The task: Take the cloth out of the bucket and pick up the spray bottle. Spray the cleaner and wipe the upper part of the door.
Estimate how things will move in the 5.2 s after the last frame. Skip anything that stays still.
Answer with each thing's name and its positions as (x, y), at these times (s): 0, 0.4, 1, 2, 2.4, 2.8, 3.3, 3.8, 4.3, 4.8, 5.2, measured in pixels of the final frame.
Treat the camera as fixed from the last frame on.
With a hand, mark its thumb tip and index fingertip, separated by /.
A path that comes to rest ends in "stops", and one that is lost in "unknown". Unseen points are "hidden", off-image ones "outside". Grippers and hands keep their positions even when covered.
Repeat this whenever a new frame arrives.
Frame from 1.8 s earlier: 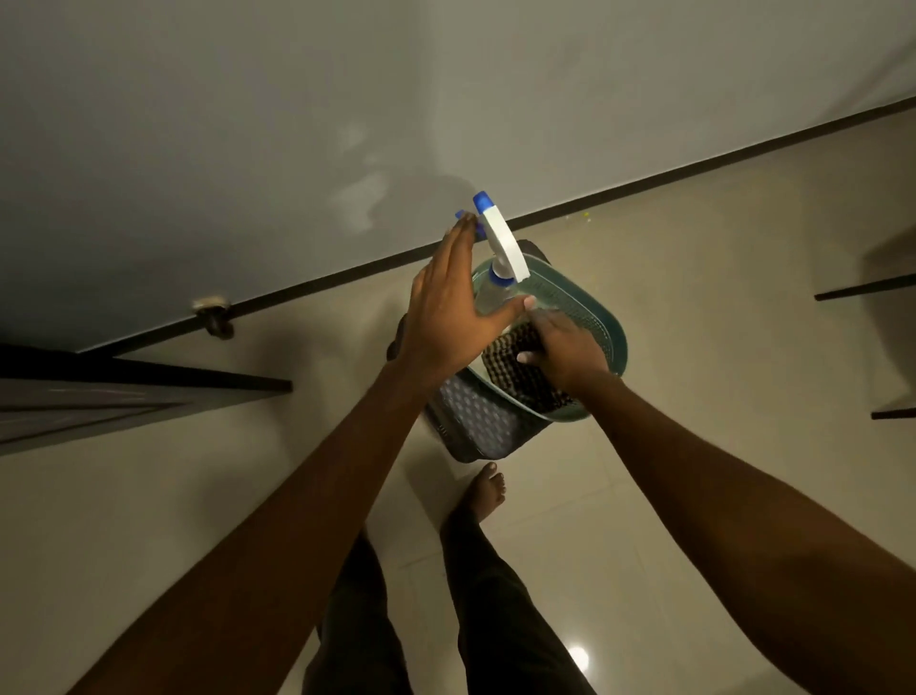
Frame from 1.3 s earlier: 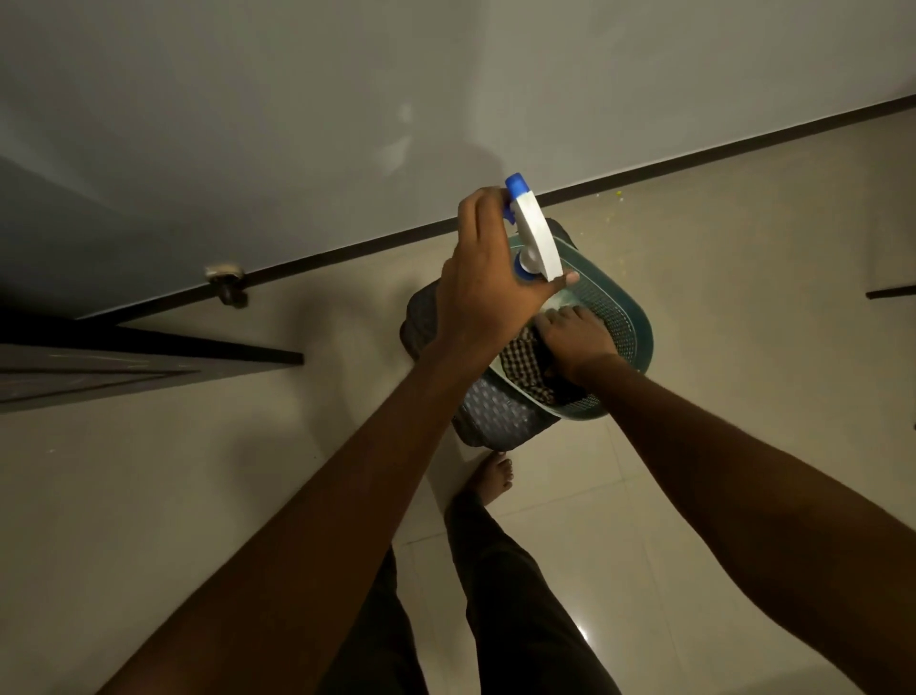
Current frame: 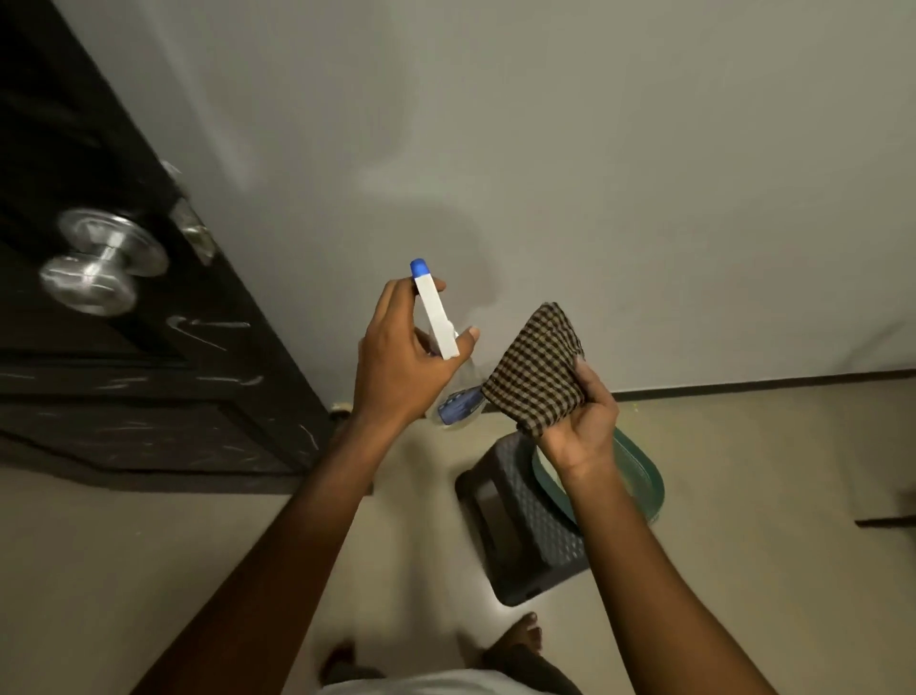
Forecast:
clear spray bottle with blue label: (454, 373) (130, 408) outside hidden hidden hidden hidden hidden hidden hidden hidden
brown checkered cloth: (538, 370) (264, 353) hidden hidden hidden hidden hidden hidden hidden hidden hidden
left hand: (478, 333)/(436, 288) (177, 273)/(175, 246) outside unknown
right hand: (566, 362)/(542, 348) (374, 332)/(366, 300) outside unknown

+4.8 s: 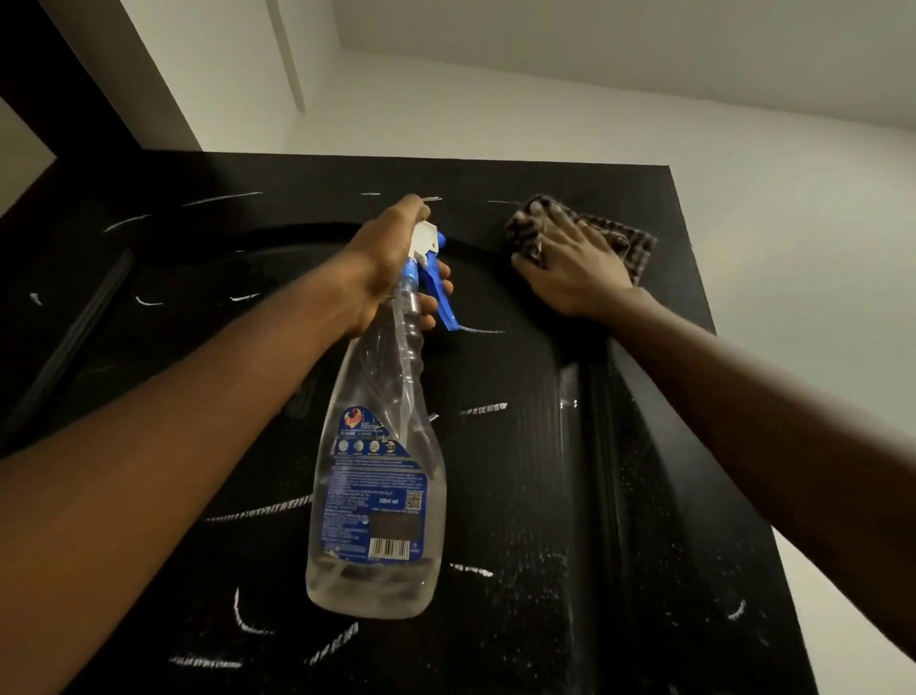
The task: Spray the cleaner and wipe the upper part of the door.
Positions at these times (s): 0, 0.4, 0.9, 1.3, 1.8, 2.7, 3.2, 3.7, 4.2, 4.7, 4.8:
clear spray bottle with blue label: (384, 420) (343, 410) (359, 410) (355, 389) (302, 354) (164, 334) (136, 333) (63, 297) (20, 305) outside outside
brown checkered cloth: (577, 238) (633, 221) (587, 228) (546, 194) (574, 212) (466, 180) (414, 192) (267, 181) (288, 152) (305, 190) (299, 184)
left hand: (431, 210)/(452, 266) (388, 201)/(416, 251) (395, 216)/(424, 259) (394, 203)/(419, 250) (342, 176)/(368, 229) (187, 159)/(219, 215) (165, 157)/(192, 213) (62, 122)/(102, 164) (16, 123)/(52, 171) outside/(34, 187) outside/(24, 187)
right hand: (516, 253)/(527, 210) (581, 224)/(597, 206) (549, 242)/(554, 216) (500, 205)/(511, 184) (533, 211)/(545, 191) (419, 177)/(450, 159) (369, 190)/(403, 186) (221, 185)/(246, 161) (233, 153)/(273, 135) (253, 186)/(290, 164) (250, 181)/(284, 157)

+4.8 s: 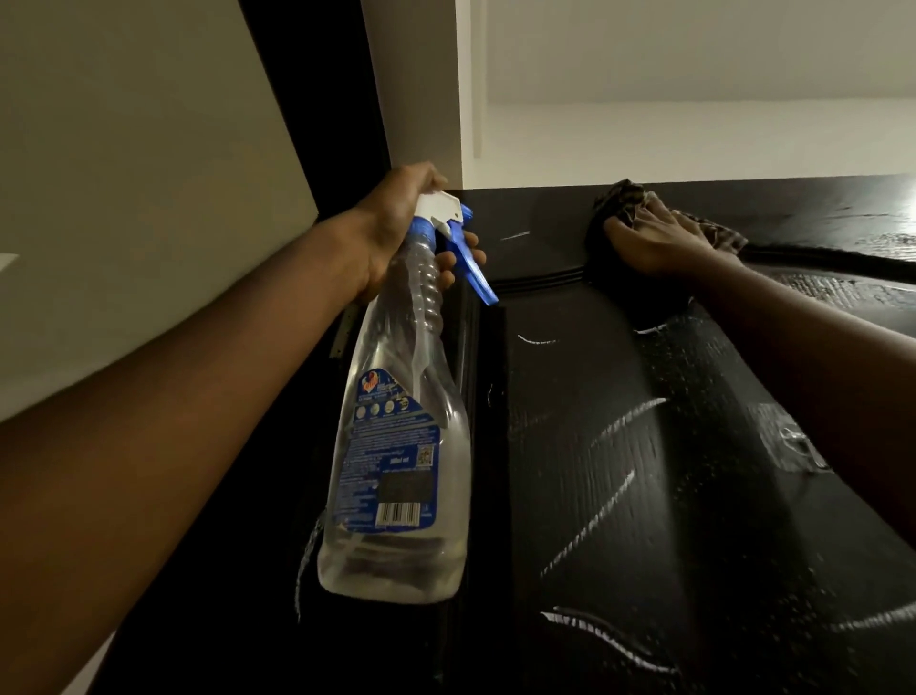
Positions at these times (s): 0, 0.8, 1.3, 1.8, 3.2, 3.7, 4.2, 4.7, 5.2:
clear spray bottle with blue label: (402, 391) (287, 383) (261, 405) (224, 425) (116, 550) (87, 554) (86, 591) (73, 645) (132, 675)
brown checkered cloth: (655, 218) (518, 242) (410, 215) (441, 206) (445, 269) (384, 288) (366, 378) (379, 433) (410, 429)
left hand: (448, 189)/(473, 240) (310, 202)/(334, 249) (289, 223)/(313, 266) (254, 225)/(280, 274) (215, 289)/(243, 348) (192, 290)/(226, 342) (192, 307)/(232, 351) (208, 335)/(235, 408) (265, 337)/(313, 396)
right hand: (609, 219)/(615, 195) (472, 252)/(487, 235) (357, 231)/(377, 211) (389, 219)/(414, 194) (391, 288)/(407, 250) (340, 302)/(357, 267) (336, 420)/(318, 360) (351, 496)/(323, 427) (375, 465)/(357, 419)

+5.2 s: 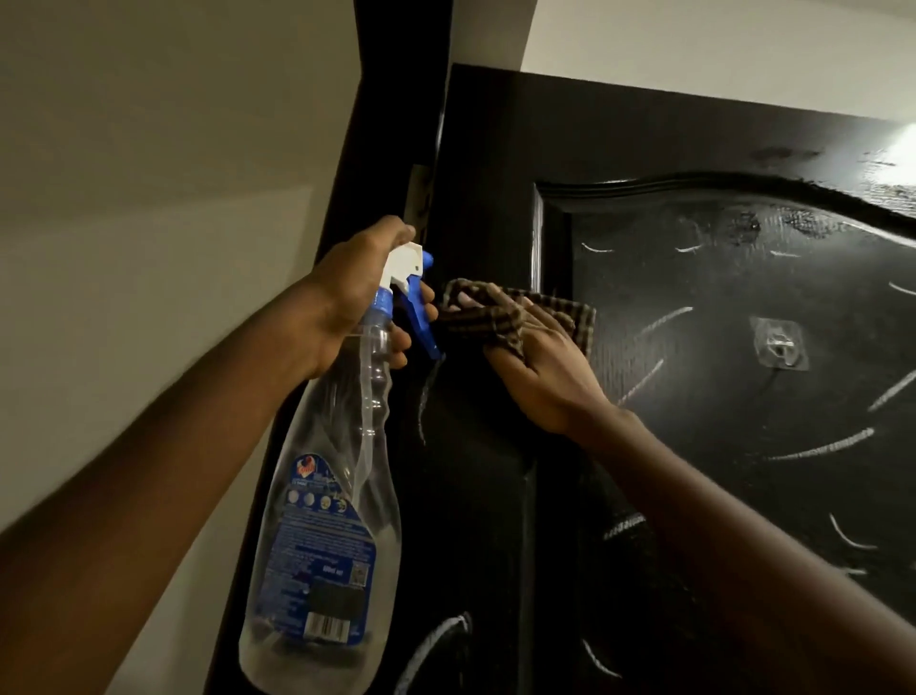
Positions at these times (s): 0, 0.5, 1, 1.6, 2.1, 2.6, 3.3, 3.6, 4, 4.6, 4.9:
clear spray bottle with blue label: (338, 470) (468, 472) (439, 454) (466, 452) (513, 452) (596, 453) (689, 467) (717, 477) (724, 484) (847, 510) outside
brown checkered cloth: (512, 315) (789, 285) (636, 240) (659, 227) (731, 230) (744, 236) (813, 254) (883, 251) (904, 283) outside outside
left hand: (416, 227)/(441, 281) (559, 236)/(570, 296) (511, 223)/(524, 290) (535, 222)/(551, 284) (586, 226)/(598, 285) (678, 232)/(682, 300) (768, 247)/(767, 313) (793, 258)/(788, 323) (796, 271)/(799, 313) outside outside
right hand: (485, 341)/(462, 303) (802, 256)/(762, 265) (570, 245)/(582, 199) (602, 246)/(601, 192) (675, 234)/(677, 188) (717, 257)/(698, 206) (772, 270)/(764, 216) (835, 246)/(841, 218) (877, 295)/(849, 261) outside outside

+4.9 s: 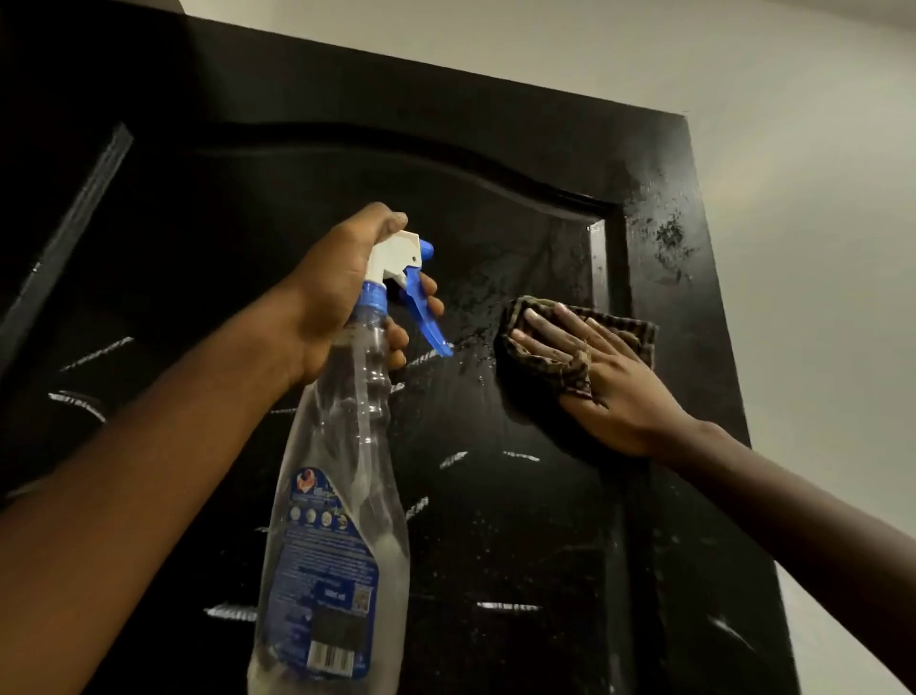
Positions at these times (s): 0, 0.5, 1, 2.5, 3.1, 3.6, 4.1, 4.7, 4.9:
clear spray bottle with blue label: (342, 470) (470, 508) (500, 498) outside outside outside outside outside (72, 688)
brown checkered cloth: (575, 344) (715, 367) (696, 341) (732, 441) (558, 513) (544, 348) (512, 442) (440, 446) (485, 335)
left hand: (414, 215)/(441, 281) (547, 255)/(563, 314) (574, 264)/(586, 322) (544, 405)/(551, 483) (387, 413)/(406, 492) (328, 395)/(345, 479) (243, 391)/(271, 473) (224, 373)/(256, 454) (226, 341)/(257, 419)
right hand: (552, 379)/(517, 326) (671, 396)/(662, 332) (656, 369)/(632, 313) (704, 432)/(682, 441) (518, 584)/(489, 490) (488, 355)/(499, 299) (462, 491)/(451, 409) (410, 514)/(372, 436) (435, 356)/(432, 293)

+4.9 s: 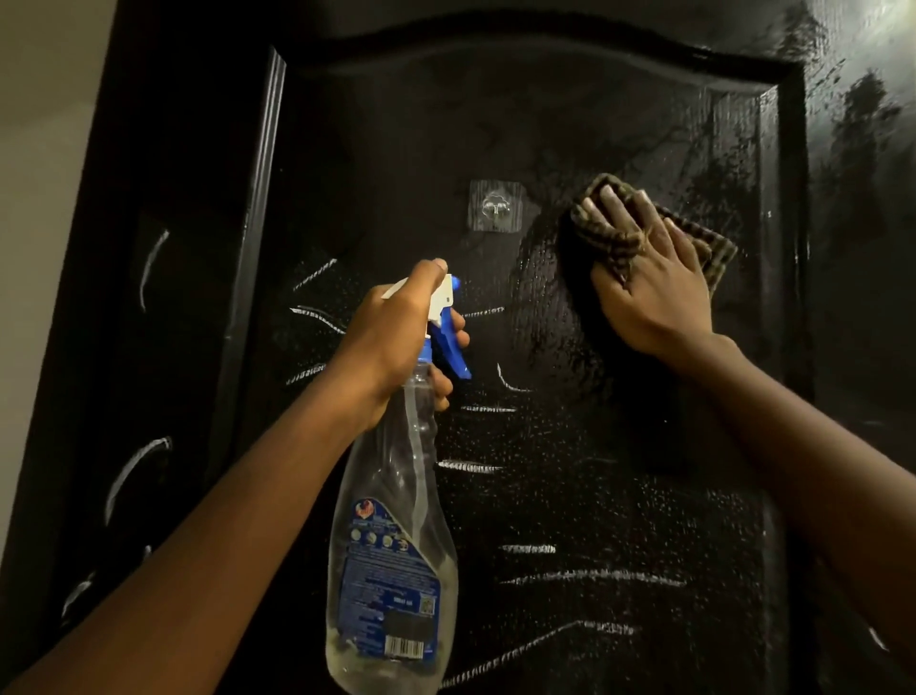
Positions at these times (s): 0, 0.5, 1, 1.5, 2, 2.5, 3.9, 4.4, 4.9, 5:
clear spray bottle with blue label: (396, 494) (380, 484) (317, 509) (263, 525) (311, 542) (393, 576) (136, 543) (95, 519) (41, 511) (41, 508)
brown checkered cloth: (648, 236) (601, 206) (558, 294) (512, 329) (504, 381) (580, 372) (431, 300) (427, 301) (334, 397) (375, 353)
left hand: (447, 260)/(467, 323) (428, 254)/(449, 318) (364, 271)/(393, 332) (326, 286)/(355, 351) (365, 298)/(396, 363) (429, 327)/(455, 391) (211, 317)/(251, 373) (189, 302)/(221, 365) (121, 293)/(167, 356) (123, 292)/(168, 355)
right hand: (597, 261)/(591, 198) (549, 231)/(545, 168) (506, 325)/(504, 259) (473, 381)/(455, 314) (465, 435)/(446, 365) (524, 421)/(522, 347) (369, 330)/(396, 259) (371, 316)/(399, 252) (296, 446)/(284, 380) (339, 391)/(336, 323)

